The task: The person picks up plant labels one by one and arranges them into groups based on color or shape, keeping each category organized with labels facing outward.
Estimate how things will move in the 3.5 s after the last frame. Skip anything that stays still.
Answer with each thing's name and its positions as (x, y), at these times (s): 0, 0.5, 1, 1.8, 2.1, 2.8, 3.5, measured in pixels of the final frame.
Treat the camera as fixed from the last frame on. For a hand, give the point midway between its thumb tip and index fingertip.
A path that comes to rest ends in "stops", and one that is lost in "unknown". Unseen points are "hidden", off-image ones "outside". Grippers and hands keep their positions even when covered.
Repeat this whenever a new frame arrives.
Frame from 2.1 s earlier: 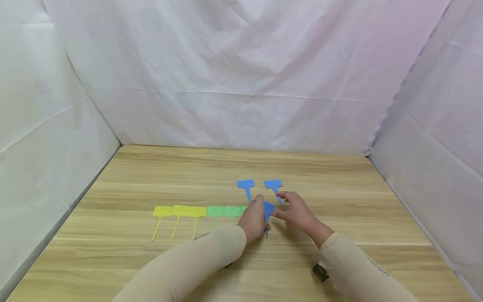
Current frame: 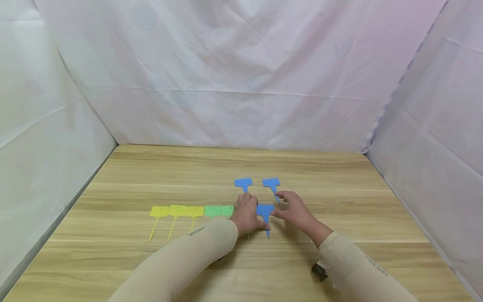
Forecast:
left hand: (264, 220) (265, 220) (264, 213) (241, 183) (238, 182) (242, 186) (243, 188)
right hand: (274, 204) (274, 204) (275, 204) (276, 207) (276, 208) (270, 220) (266, 227)

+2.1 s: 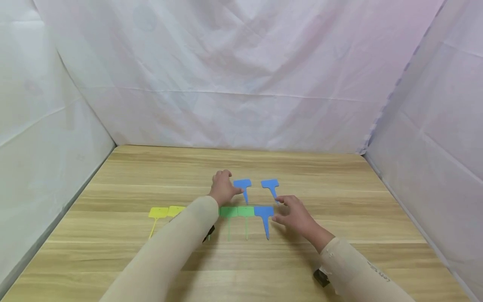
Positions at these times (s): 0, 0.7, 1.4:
right hand: (275, 209) (269, 221) (265, 228)

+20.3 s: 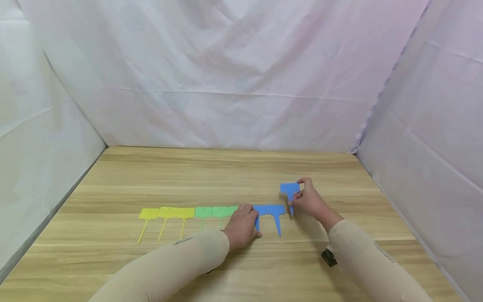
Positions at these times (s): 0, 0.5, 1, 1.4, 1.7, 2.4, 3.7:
blue T-shaped plant label: (290, 193) (293, 201) (294, 205) (296, 208) (295, 210) (297, 213) (297, 214)
right hand: (294, 193) (298, 202) (299, 206) (300, 210) (300, 212) (301, 215) (302, 216)

